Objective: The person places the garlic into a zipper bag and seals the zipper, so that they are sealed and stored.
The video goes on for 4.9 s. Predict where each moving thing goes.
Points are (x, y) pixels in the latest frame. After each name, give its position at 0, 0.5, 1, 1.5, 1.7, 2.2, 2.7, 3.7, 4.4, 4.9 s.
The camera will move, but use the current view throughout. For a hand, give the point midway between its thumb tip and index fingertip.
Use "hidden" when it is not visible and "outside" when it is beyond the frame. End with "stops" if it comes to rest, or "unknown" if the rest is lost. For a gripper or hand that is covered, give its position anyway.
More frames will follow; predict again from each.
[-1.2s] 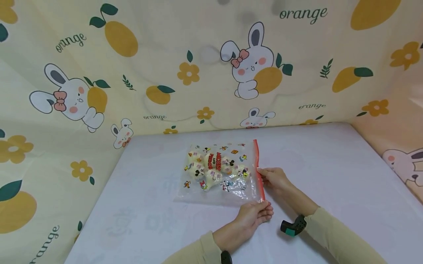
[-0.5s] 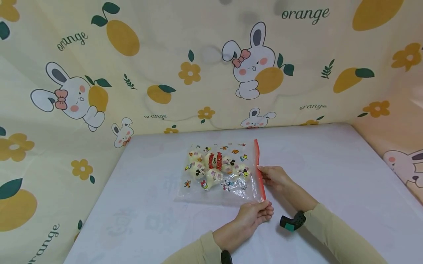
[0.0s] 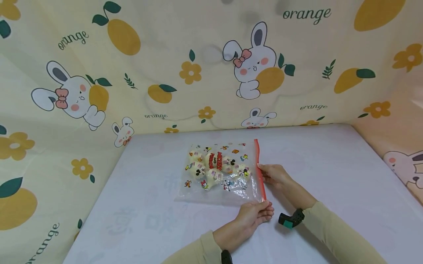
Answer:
right hand: (260, 167) (259, 165) (260, 164) (259, 162) (260, 162) (260, 160) (260, 158) (260, 155) stops

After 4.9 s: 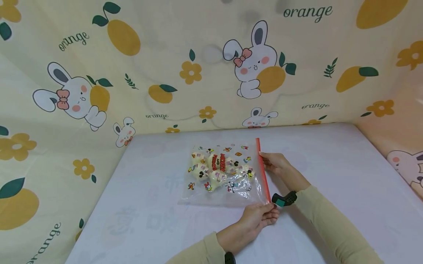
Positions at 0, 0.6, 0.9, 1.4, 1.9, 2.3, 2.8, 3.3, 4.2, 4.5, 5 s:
right hand: (263, 154) (263, 153) (263, 153) (263, 152) (262, 151) (262, 150) (262, 149) (262, 148) (262, 146) stops

